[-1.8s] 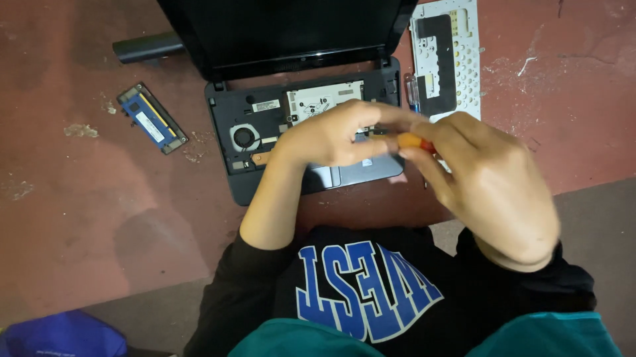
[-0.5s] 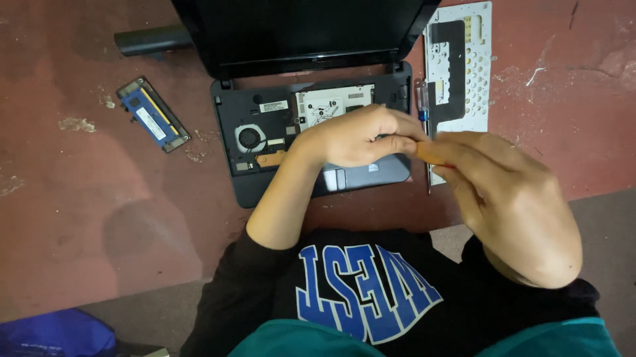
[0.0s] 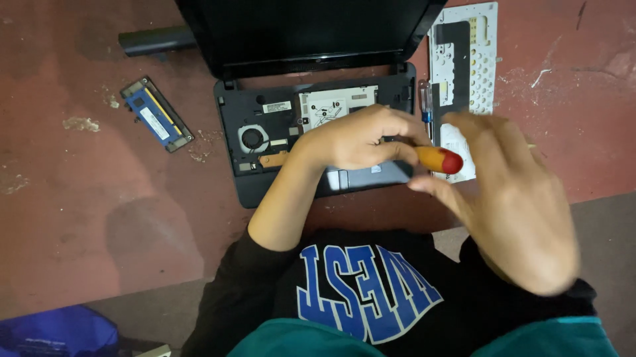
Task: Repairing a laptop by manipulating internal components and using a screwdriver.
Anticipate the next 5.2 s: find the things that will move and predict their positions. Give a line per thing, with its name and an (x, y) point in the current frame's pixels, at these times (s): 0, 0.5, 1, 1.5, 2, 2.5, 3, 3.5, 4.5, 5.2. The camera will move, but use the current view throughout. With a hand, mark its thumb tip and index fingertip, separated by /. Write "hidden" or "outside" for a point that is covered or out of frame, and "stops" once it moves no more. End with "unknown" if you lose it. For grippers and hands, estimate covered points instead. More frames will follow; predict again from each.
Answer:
yellow-orange screwdriver with red cap: (425, 157) (415, 152) (426, 153) (505, 137) (468, 131) (463, 129) (462, 134) (474, 147) (372, 161) (384, 152)
left hand: (420, 159)/(429, 157) (413, 184)/(417, 151) (410, 154)/(430, 150) (376, 166)/(391, 138) (421, 183)/(399, 135) (409, 173)/(390, 132) (413, 173)/(394, 128) (343, 170)/(312, 122) (310, 192)/(302, 165) (311, 191)/(301, 163)
right hand: (410, 188)/(452, 115) (414, 150)/(454, 171) (403, 168)/(449, 124) (543, 95)/(568, 87) (497, 95)/(511, 84) (489, 94)/(498, 85) (493, 95)/(501, 86) (508, 114)/(529, 114) (385, 152)/(402, 172) (409, 131)/(423, 149)

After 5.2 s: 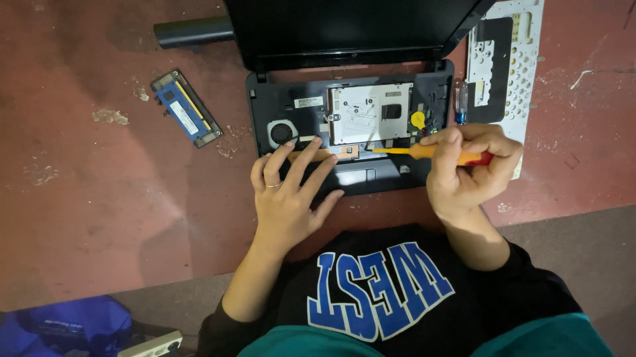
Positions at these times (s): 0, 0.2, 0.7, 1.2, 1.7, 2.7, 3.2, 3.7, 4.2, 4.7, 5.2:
yellow-orange screwdriver with red cap: (425, 152) (428, 151) (423, 148) (424, 149) (434, 132) (396, 171) (397, 163) (397, 156) (400, 167) (397, 165) (394, 164)
left hand: (342, 188)/(334, 160) (342, 184)/(333, 159) (342, 184)/(333, 158) (341, 188)/(336, 161) (342, 184)/(333, 160) (344, 183)/(335, 158) (395, 164)/(394, 167) (390, 164)/(400, 153) (395, 191)/(411, 130) (389, 165)/(404, 157) (382, 185)/(393, 155)
right hand: (455, 131)/(467, 151) (459, 131)/(474, 149) (455, 128)/(468, 146) (459, 129)/(469, 145) (472, 100)/(479, 116) (389, 197)/(401, 161) (435, 193)/(400, 165) (374, 162)/(428, 168) (389, 184)/(408, 156) (431, 186)/(390, 172) (365, 192)/(432, 161)

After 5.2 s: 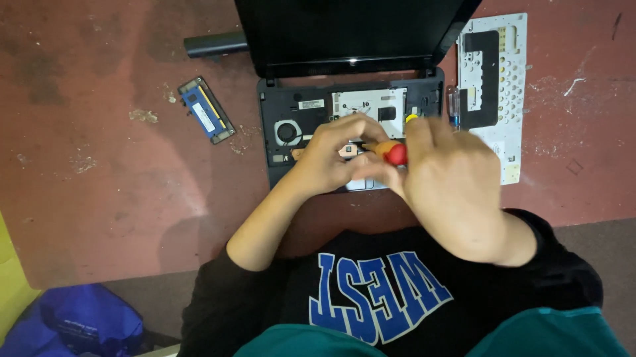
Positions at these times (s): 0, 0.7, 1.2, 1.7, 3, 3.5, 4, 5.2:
yellow-orange screwdriver with red cap: (383, 150) (394, 149) (381, 158) (406, 134) (343, 102) (314, 97) (328, 95) (309, 86)
left hand: (369, 164)/(384, 145) (390, 184)/(392, 143) (357, 159)/(384, 154) (296, 118)/(297, 109) (295, 118)/(296, 110) (294, 113)/(294, 110) (314, 122)/(321, 77) (321, 99)/(331, 86)
right hand: (356, 174)/(419, 148) (369, 150)/(418, 158) (352, 158)/(397, 154) (413, 120)/(447, 137) (343, 102)/(368, 105) (316, 122)/(331, 107) (312, 109)/(351, 88) (326, 117)/(319, 62)

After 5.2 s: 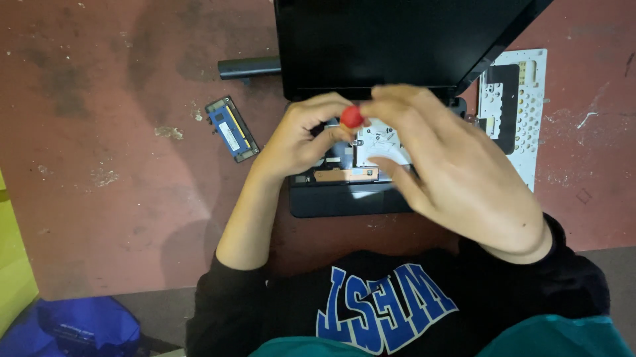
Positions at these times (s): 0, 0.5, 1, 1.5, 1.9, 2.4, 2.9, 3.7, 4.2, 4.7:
yellow-orange screwdriver with red cap: (349, 123) (364, 143) (371, 140) (370, 133) (368, 139) (364, 142) (369, 133) (387, 139) (364, 150) (360, 161)
left hand: (356, 133)/(365, 120) (363, 148)/(376, 114) (363, 135)/(377, 135) (365, 136)/(376, 128) (375, 158)/(375, 129) (359, 139)/(378, 137) (364, 141)/(368, 130) (372, 146)/(368, 133) (348, 144)/(366, 130) (349, 161)/(357, 142)
right hand: (369, 158)/(366, 107) (335, 145)/(383, 125) (377, 154)/(371, 132) (357, 164)/(370, 78) (346, 139)/(400, 142) (371, 152)/(356, 129) (361, 177)/(377, 93) (354, 119)/(414, 151) (361, 153)/(362, 151) (352, 160)/(357, 147)

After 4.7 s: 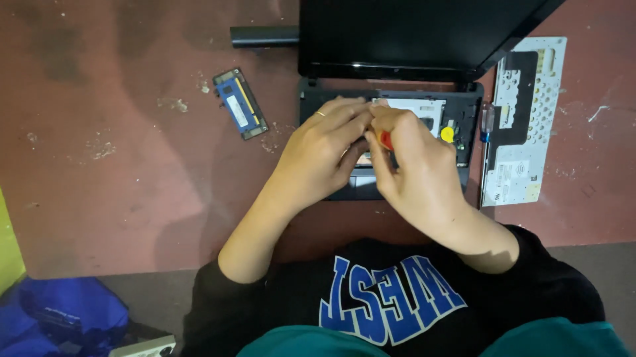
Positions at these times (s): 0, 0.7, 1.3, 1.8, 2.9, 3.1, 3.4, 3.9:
yellow-orange screwdriver with red cap: (382, 138) (398, 114) (382, 154) (366, 172) (361, 162) (361, 159) (360, 156) (366, 155)
left hand: (369, 138)/(378, 118) (309, 142)/(328, 109) (323, 154)/(343, 143) (322, 152)/(337, 145) (364, 166)/(368, 156) (358, 155)/(360, 162) (347, 152)/(359, 144) (361, 152)/(378, 152)
right hand: (374, 135)/(381, 122) (378, 115)/(413, 96) (383, 157)/(412, 159) (347, 198)/(364, 188) (357, 190)/(336, 130) (369, 178)/(351, 166) (327, 160)/(391, 159) (382, 171)/(364, 157)

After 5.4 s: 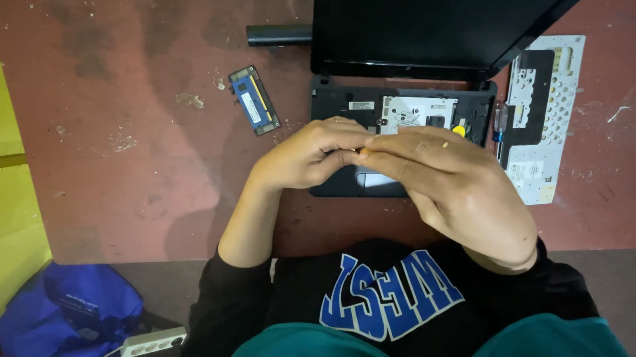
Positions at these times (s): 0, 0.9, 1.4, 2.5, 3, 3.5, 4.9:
yellow-orange screwdriver with red cap: (364, 154) (360, 153) (371, 149) (386, 121) (365, 112) (334, 107) (341, 109)
left hand: (365, 157)/(391, 150) (366, 165)/(393, 141) (363, 150)/(381, 146) (312, 114)/(318, 100) (312, 113)/(316, 96) (308, 112)/(322, 98) (347, 127)/(357, 73)
right hand: (402, 164)/(360, 156) (360, 175)/(367, 158) (408, 188)/(348, 153) (391, 116)/(408, 119) (368, 112)/(389, 112) (321, 121)/(344, 103) (332, 123)/(365, 114)

